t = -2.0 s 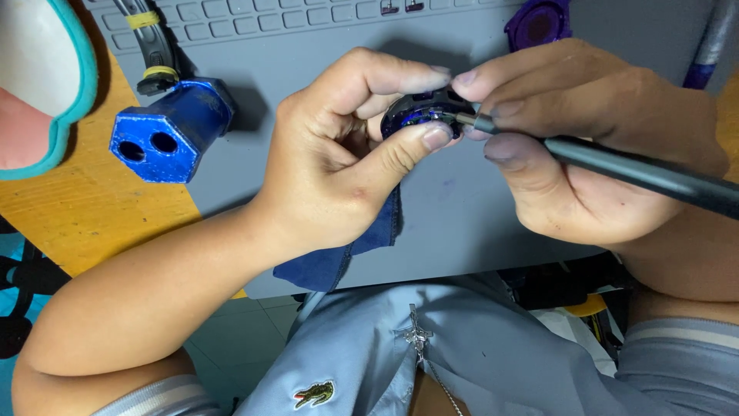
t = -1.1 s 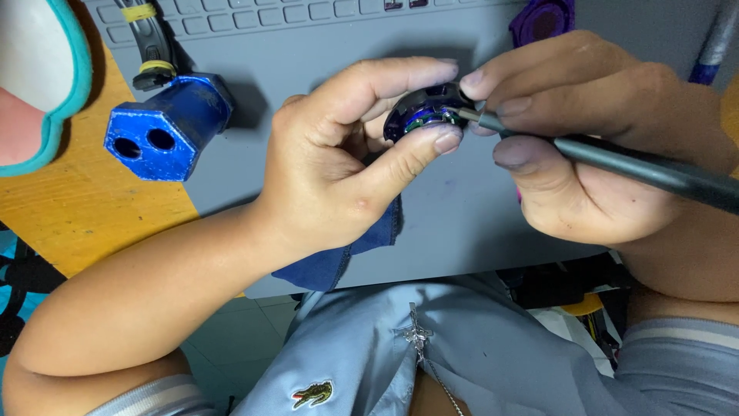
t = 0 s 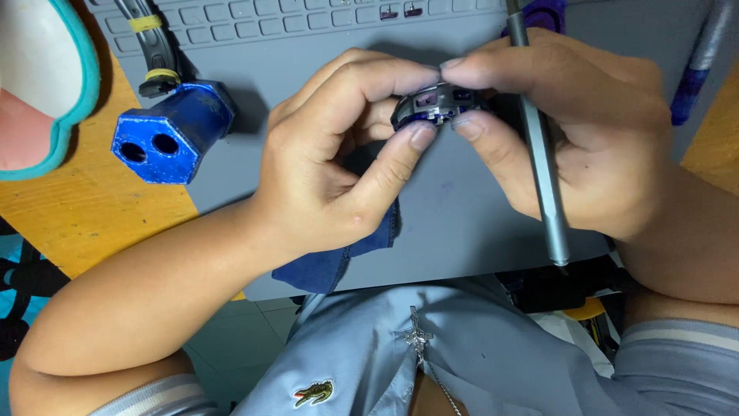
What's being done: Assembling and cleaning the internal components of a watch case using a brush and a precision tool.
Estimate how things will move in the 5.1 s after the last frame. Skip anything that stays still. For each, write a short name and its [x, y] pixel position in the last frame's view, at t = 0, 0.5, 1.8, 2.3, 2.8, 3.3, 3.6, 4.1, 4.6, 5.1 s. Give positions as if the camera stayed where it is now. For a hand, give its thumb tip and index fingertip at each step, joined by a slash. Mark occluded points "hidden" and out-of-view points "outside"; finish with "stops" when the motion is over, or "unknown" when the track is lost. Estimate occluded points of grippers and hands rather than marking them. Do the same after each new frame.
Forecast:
round dark watch case: [439, 107] [437, 113] [417, 131] [417, 129] [416, 129] [417, 135] [416, 134] [423, 118] [447, 116] [445, 123]
dark gray pen-shaped precision screwdriver: [537, 139] [529, 140] [589, 118] [572, 140] [561, 159] [540, 192] [576, 146] [566, 128] [568, 122] [557, 130]
left hand: [427, 125]/[425, 80] [429, 124]/[428, 94] [420, 162]/[402, 80] [425, 155]/[401, 84] [427, 157]/[405, 83] [426, 161]/[406, 89] [425, 161]/[407, 90] [421, 149]/[406, 82] [445, 158]/[425, 82] [431, 150]/[434, 80]
right hand: [455, 108]/[457, 68] [458, 111]/[456, 77] [467, 120]/[487, 95] [446, 139]/[457, 120] [436, 149]/[453, 131] [429, 158]/[446, 145] [454, 134]/[464, 133] [486, 88]/[489, 77] [478, 126]/[502, 59] [474, 132]/[494, 73]

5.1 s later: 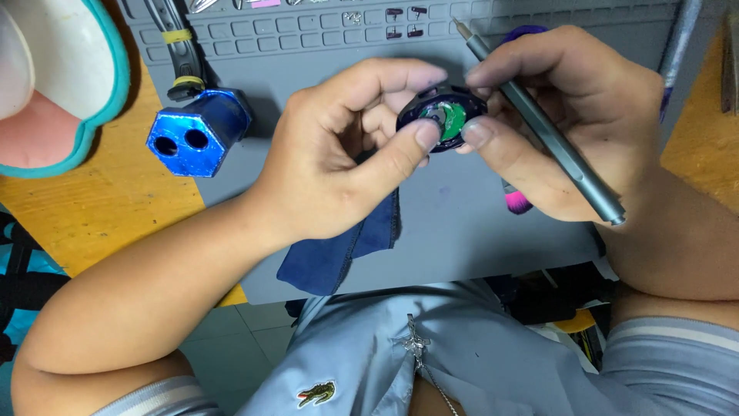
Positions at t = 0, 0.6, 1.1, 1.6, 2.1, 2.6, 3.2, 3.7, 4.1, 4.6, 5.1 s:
round dark watch case: [442, 117] [441, 111] [419, 108] [417, 104] [429, 125] [445, 132] [412, 85] [432, 84] [449, 89] [448, 92] [449, 99]
dark gray pen-shaped precision screwdriver: [538, 122] [536, 121] [605, 144] [577, 191] [545, 133] [534, 135] [548, 110] [513, 106] [508, 99] [512, 106] [512, 115]
left hand: [430, 137]/[433, 78] [432, 136]/[440, 102] [421, 121]/[413, 104] [423, 119]/[413, 94] [423, 131]/[436, 104] [423, 145]/[455, 79] [417, 121]/[415, 39] [407, 104]/[417, 28] [408, 114]/[429, 59] [404, 108]/[428, 67] [405, 117]/[425, 79]
right hand: [467, 126]/[483, 75] [465, 119]/[483, 75] [520, 130]/[514, 75] [482, 171]/[475, 120] [472, 156]/[502, 90] [490, 148]/[486, 120] [502, 79]/[510, 63] [445, 141]/[484, 59] [451, 120]/[481, 44] [456, 127]/[482, 40] [455, 127]/[483, 49]

